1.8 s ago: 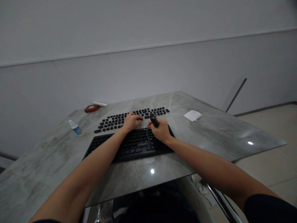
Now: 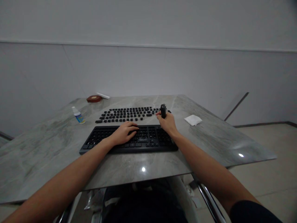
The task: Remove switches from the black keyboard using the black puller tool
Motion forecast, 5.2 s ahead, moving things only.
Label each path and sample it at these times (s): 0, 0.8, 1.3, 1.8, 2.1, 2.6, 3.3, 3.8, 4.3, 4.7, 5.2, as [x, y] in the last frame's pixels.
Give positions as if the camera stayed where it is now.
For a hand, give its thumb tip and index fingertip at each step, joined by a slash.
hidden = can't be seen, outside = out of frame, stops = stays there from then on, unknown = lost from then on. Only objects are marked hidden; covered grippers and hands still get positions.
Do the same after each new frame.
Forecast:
black puller tool: [163, 111] [155, 141] [155, 130] [154, 132] [153, 133] [152, 131] [151, 126] [153, 126] [151, 125] [152, 125] [153, 125]
left hand: [136, 131]/[139, 129] [140, 136]/[141, 136] [139, 142]/[138, 144] [136, 141]/[138, 142] [136, 141]/[138, 141] [136, 139]/[139, 141] [136, 139]/[140, 139] [138, 140]/[140, 140] [141, 143]/[141, 143] stops
right hand: [159, 116]/[157, 115] [147, 138]/[140, 135] [145, 134]/[143, 133] [144, 137]/[142, 137] [143, 137]/[141, 138] [143, 135]/[147, 141] [141, 129]/[151, 135] [142, 127]/[151, 135] [140, 129]/[145, 132] [140, 125]/[145, 134] [141, 126]/[150, 133]

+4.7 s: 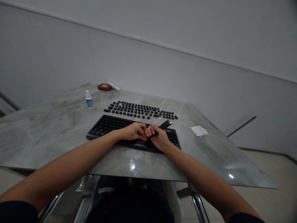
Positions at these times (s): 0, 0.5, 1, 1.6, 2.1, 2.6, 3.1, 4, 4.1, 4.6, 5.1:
black puller tool: [163, 126] [164, 126] [165, 127] [166, 127] [167, 127] [165, 126] [169, 125] [170, 124] [171, 123] [159, 127] [162, 116]
long black keycap: hidden hidden hidden hidden hidden hidden [149, 136] [149, 126] [149, 126] [149, 124] [157, 115]
left hand: [146, 141]/[147, 140] [147, 141]/[147, 141] [147, 140]/[147, 141] [148, 140]/[148, 141] [148, 140]/[148, 141] [146, 140]/[147, 141] [148, 137]/[150, 139] [147, 124]/[146, 127] [146, 124]/[146, 126] [145, 124]/[145, 124] [143, 127]/[145, 125]
right hand: [152, 124]/[154, 134] [152, 125]/[158, 134] [154, 125]/[159, 134] [155, 124]/[160, 134] [155, 124]/[160, 134] [154, 124]/[159, 134] [159, 121]/[163, 131] [162, 117]/[163, 126] [163, 117]/[164, 125] [155, 128]/[152, 124] [159, 118]/[158, 119]

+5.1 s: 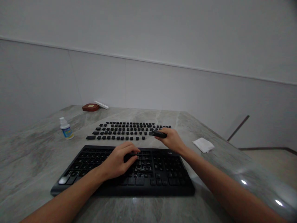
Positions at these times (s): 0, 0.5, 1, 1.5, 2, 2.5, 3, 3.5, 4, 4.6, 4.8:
black puller tool: [159, 134] [154, 138] [146, 134] [144, 136] [152, 138] [156, 134] [149, 173] [146, 173] [154, 181] [154, 163] [153, 166]
long black keycap: [152, 134] hidden hidden hidden [149, 140] [150, 139] stops
left hand: [136, 156]/[139, 153] [137, 162]/[140, 163] [135, 161]/[140, 162] [136, 162]/[140, 164] [134, 161]/[139, 162] [134, 167]/[137, 168] [137, 169]/[138, 171] [138, 165]/[138, 169] [146, 162]/[143, 169] [144, 166]/[143, 168] [142, 168]/[142, 171]
right hand: [155, 138]/[154, 139] [154, 141]/[152, 139] [146, 137]/[147, 136] [144, 139]/[143, 137] [151, 141]/[149, 138] [150, 135]/[151, 138] [148, 169]/[142, 169] [147, 168]/[144, 167] [150, 168]/[151, 165] [150, 165]/[152, 166] [150, 170]/[152, 171]

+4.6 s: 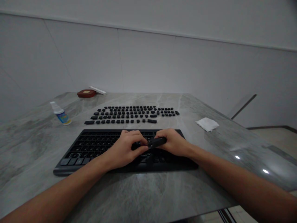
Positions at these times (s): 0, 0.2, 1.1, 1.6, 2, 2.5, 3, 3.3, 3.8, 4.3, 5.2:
black puller tool: [156, 143] [155, 146] [167, 150] [172, 159] [172, 159] [172, 160] [172, 160] [171, 159] [169, 160] [176, 142] [156, 159]
right hand: [153, 145]/[155, 146] [153, 150]/[155, 150] [163, 148]/[158, 150] [173, 155]/[153, 152] [173, 156]/[153, 153] [173, 156]/[153, 153] [172, 157]/[153, 154] [172, 156]/[152, 153] [173, 157]/[152, 153] [158, 140]/[159, 145] [160, 151]/[155, 153]

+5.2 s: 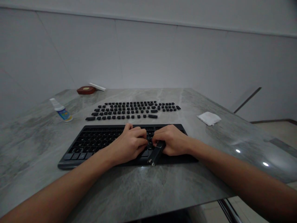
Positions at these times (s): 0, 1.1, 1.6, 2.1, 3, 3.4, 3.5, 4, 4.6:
black puller tool: [157, 153] [154, 156] [153, 156] [153, 154] [159, 155] [177, 124] [186, 117] [183, 127] [186, 138]
left hand: [147, 144]/[146, 147] [145, 144]/[146, 148] [144, 143]/[145, 146] [144, 144]/[145, 147] [145, 146]/[149, 149] [145, 148]/[149, 150] [148, 152]/[151, 151] [150, 165]/[159, 153] [148, 164]/[160, 153]
right hand: [161, 146]/[156, 148] [161, 147]/[158, 148] [160, 147]/[156, 148] [160, 146]/[156, 147] [164, 146]/[158, 148] [167, 130]/[166, 134] [166, 123]/[164, 132] [164, 133]/[163, 143] [165, 145]/[166, 150]

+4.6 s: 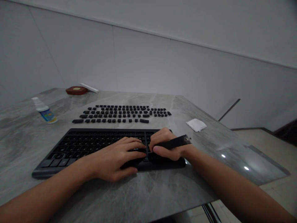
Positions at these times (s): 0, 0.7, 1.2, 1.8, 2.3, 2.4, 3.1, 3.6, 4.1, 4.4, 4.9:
black puller tool: [173, 144] [168, 146] [161, 124] [154, 124] [157, 121] [166, 117] [173, 141] [171, 139] [177, 149] [178, 166] [169, 157]
left hand: [135, 170]/[148, 158] [136, 168]/[151, 155] [137, 155]/[145, 143] [137, 156]/[144, 146] [137, 156]/[144, 147] [136, 157]/[144, 147] [138, 168]/[150, 161] [140, 171]/[151, 159] [141, 168]/[150, 158] stops
right hand: [153, 151]/[154, 155] [149, 153]/[149, 152] [151, 119]/[151, 118] [145, 122]/[146, 122] [145, 117]/[146, 118] [148, 114]/[147, 119] [151, 152]/[155, 156] [149, 149]/[148, 146] [156, 152]/[156, 156] [157, 154]/[158, 159] [154, 151]/[164, 156]

